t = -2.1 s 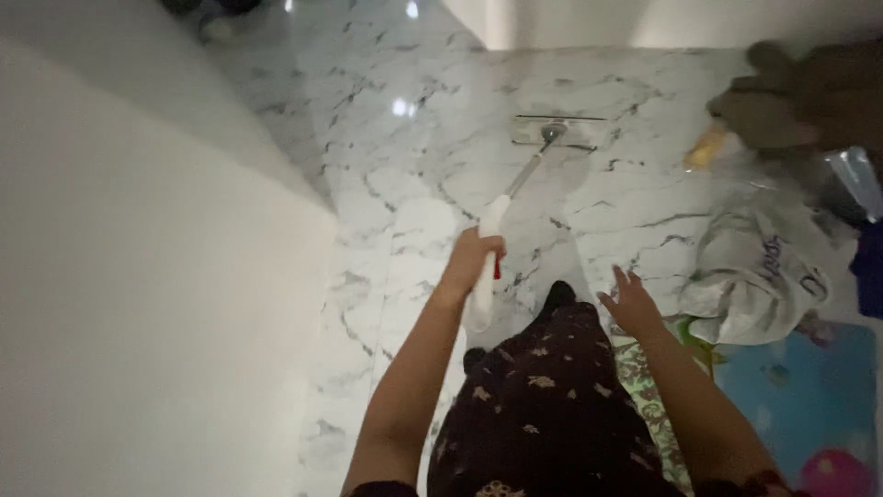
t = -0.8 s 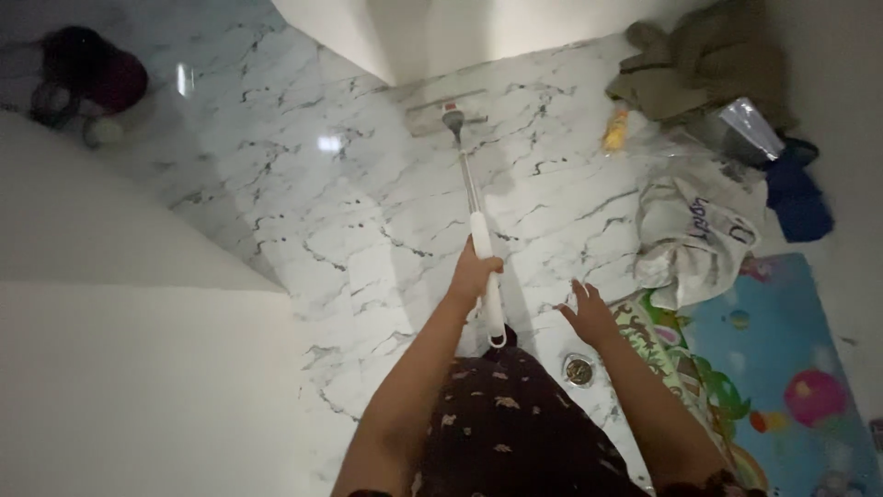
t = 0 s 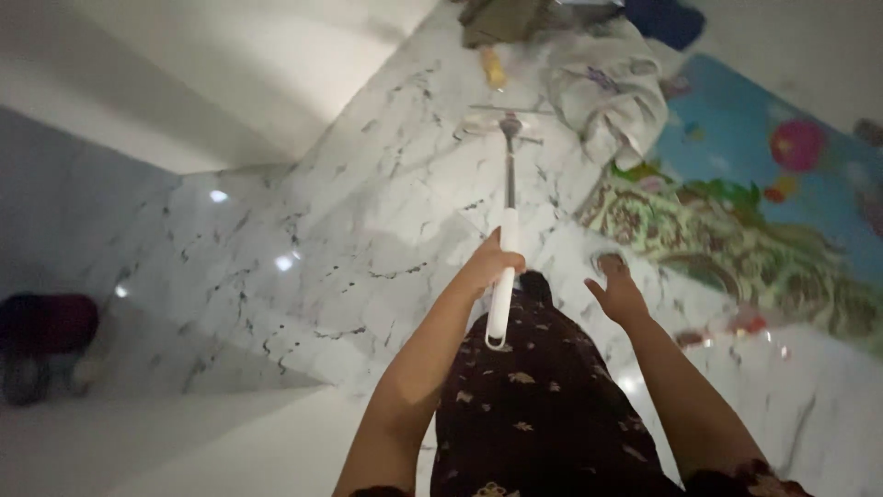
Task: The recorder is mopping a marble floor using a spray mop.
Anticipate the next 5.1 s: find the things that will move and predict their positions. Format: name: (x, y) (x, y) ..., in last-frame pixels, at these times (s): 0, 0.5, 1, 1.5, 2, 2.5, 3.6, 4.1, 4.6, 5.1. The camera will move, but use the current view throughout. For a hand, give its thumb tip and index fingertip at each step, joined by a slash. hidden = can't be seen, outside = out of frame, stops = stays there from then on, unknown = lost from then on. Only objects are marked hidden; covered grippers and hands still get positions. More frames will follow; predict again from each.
white-handled spray mop: (509, 211) (530, 286) (580, 436) outside outside outside outside outside outside outside
left hand: (523, 263)/(515, 228) (548, 345)/(531, 304) outside/(591, 449) outside outside outside outside outside outside outside
right hand: (583, 278)/(604, 254) (619, 403)/(643, 378) outside/(653, 480) outside/(637, 475) outside outside outside outside outside outside

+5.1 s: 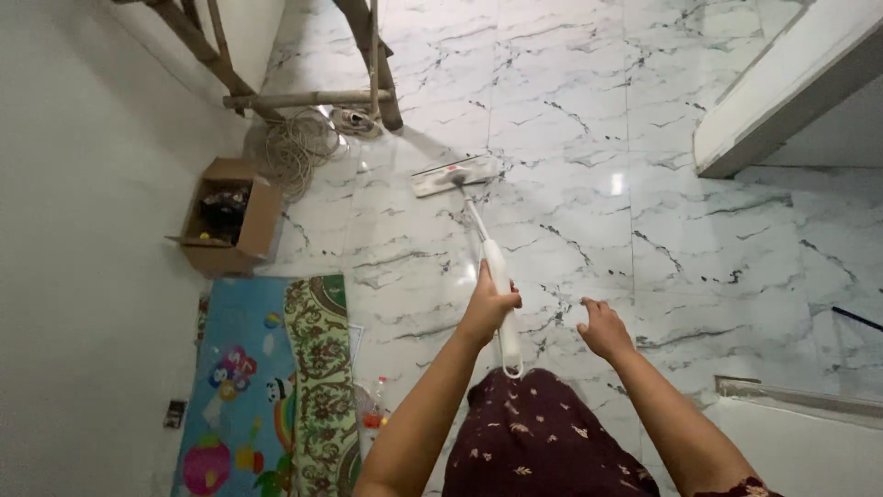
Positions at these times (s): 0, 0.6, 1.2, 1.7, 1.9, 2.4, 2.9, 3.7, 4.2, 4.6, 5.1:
white-handled spray mop: (490, 244) (561, 112) outside outside outside outside outside outside outside outside outside
left hand: (517, 300)/(495, 254) (554, 160)/(553, 130) (622, 33)/(617, 16) (629, 13)/outside outside outside outside outside outside outside outside
right hand: (578, 325)/(584, 296) (606, 254)/(616, 235) (666, 167)/(677, 155) (651, 87)/(662, 79) (651, 38)/(663, 31) (668, 13)/(681, 11) outside outside outside outside outside

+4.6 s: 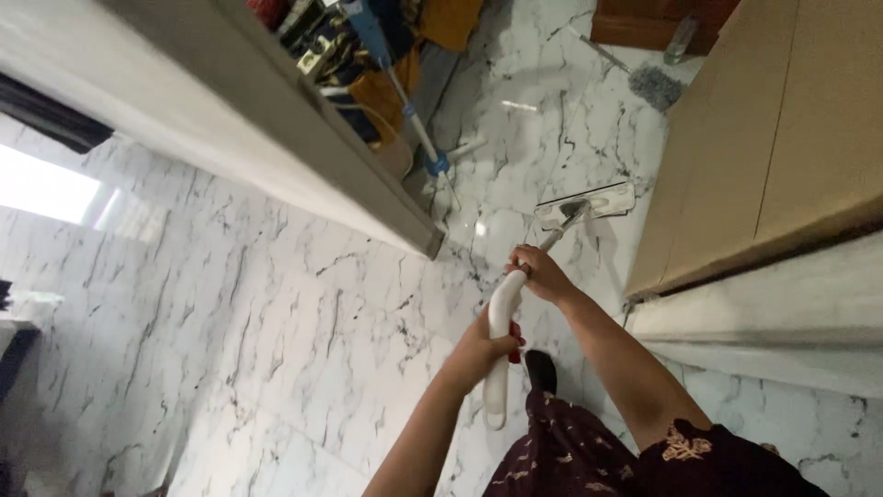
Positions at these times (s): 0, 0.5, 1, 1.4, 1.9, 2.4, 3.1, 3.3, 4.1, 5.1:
white-handled spray mop: (519, 276) (514, 206) (515, 185) (448, 101) (517, 115) (518, 61) outside outside outside outside
left hand: (519, 346)/(515, 300) (526, 257)/(510, 207) (533, 246)/(504, 193) (456, 130)/(449, 99) (530, 156)/(514, 129) (484, 145)/(482, 142) (461, 70)/(453, 57) (462, 58)/(451, 34) (479, 5)/outside outside
right hand: (503, 269)/(515, 267) (499, 208)/(503, 203) (517, 175)/(511, 179) (489, 143)/(481, 154) (512, 159)/(516, 161) (501, 103)/(508, 105) outside outside outside outside

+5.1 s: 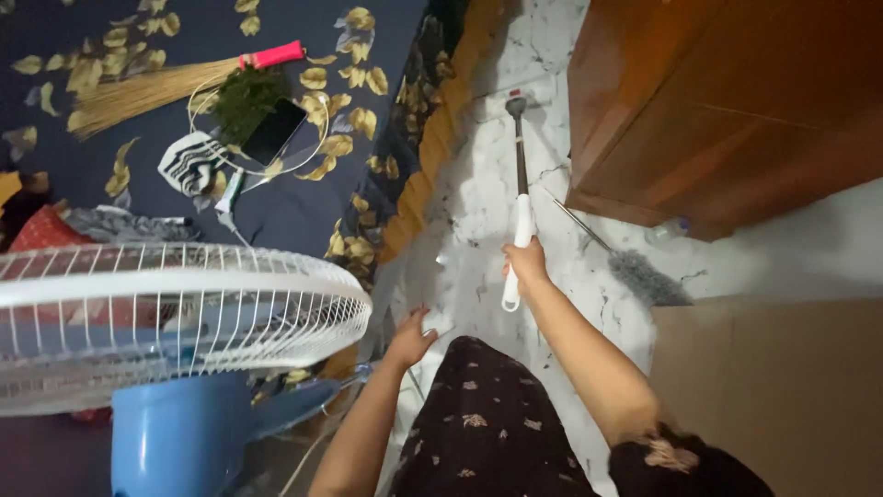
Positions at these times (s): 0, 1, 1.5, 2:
white-handled spray mop: (523, 195) (572, 333) (553, 452) outside
left hand: (437, 330)/(428, 303) (475, 433)/(457, 405) outside outside
right hand: (503, 246)/(513, 239) (565, 393)/(573, 378) outside/(564, 488) outside

